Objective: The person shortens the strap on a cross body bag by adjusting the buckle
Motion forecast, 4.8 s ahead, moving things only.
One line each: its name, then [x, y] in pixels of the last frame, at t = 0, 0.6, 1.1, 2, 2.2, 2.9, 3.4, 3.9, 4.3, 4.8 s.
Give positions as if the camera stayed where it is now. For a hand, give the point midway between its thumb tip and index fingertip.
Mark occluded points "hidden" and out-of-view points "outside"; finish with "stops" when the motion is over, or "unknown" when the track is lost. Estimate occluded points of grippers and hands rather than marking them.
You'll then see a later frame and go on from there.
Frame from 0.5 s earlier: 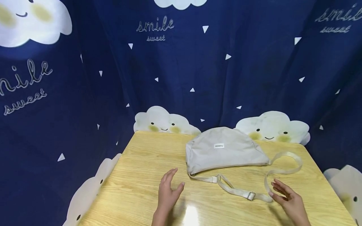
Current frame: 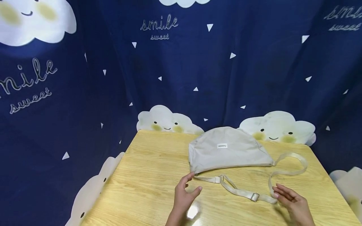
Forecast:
beige cross body bag strap with buckle: [255, 197] [255, 197] [255, 197] [255, 198] [255, 199] [256, 200] [255, 200] [254, 200] [250, 196] [244, 192]
left hand: [200, 180] [221, 187] [236, 192] [249, 190] [250, 193] [248, 192] [246, 194] [247, 195] [243, 191] [236, 187]
right hand: [276, 188] [277, 190] [273, 192] [265, 193] [265, 196] [264, 198] [263, 198] [263, 198] [259, 191] [254, 188]

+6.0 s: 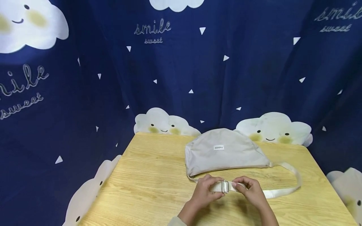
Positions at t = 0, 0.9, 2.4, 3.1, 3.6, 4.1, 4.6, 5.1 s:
beige cross body bag strap with buckle: [225, 186] [220, 189] [214, 186] [212, 184] [213, 184] [211, 184] [215, 182] [215, 182]
left hand: [225, 187] [223, 188] [216, 186] [214, 184] [215, 185] [214, 183] [216, 183] [217, 183]
right hand: [234, 183] [229, 184] [229, 185] [225, 184] [220, 183] [224, 183] [222, 181] [221, 183]

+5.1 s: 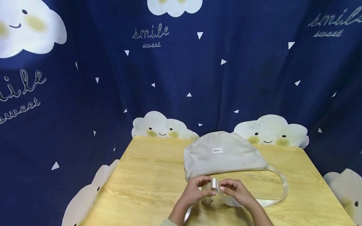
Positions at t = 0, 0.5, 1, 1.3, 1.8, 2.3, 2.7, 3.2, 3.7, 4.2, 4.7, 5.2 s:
left hand: [216, 186] [214, 186] [217, 189] [216, 187] [214, 190] [217, 194] [218, 193] [213, 192] [214, 195] [211, 193] [210, 191] [211, 189]
right hand: [220, 186] [222, 187] [219, 187] [220, 187] [225, 192] [221, 192] [221, 192] [227, 194] [220, 194] [222, 194] [219, 191] [220, 191]

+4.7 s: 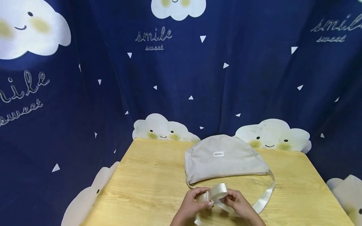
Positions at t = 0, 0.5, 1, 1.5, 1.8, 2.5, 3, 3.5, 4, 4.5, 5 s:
beige cross body bag strap with buckle: [213, 194] [212, 192] [212, 192] [212, 193] [210, 189] [209, 188] [209, 189] [207, 189] [207, 192] [210, 194] [210, 195]
right hand: [220, 195] [221, 195] [222, 195] [219, 194] [218, 191] [221, 195] [217, 193] [213, 194] [211, 195] [211, 198] [210, 200]

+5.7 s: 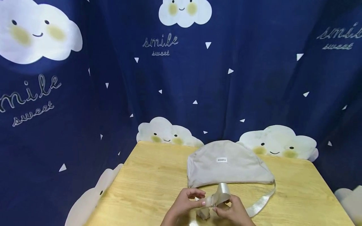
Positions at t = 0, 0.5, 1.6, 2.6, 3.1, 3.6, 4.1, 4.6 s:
left hand: [207, 198] [205, 199] [201, 199] [210, 200] [208, 201] [213, 198] stops

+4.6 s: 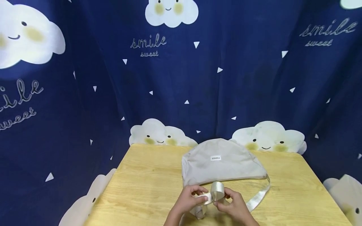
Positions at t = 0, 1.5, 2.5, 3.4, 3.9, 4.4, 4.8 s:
left hand: [209, 195] [209, 198] [199, 200] [208, 199] [206, 200] [198, 198] [208, 198]

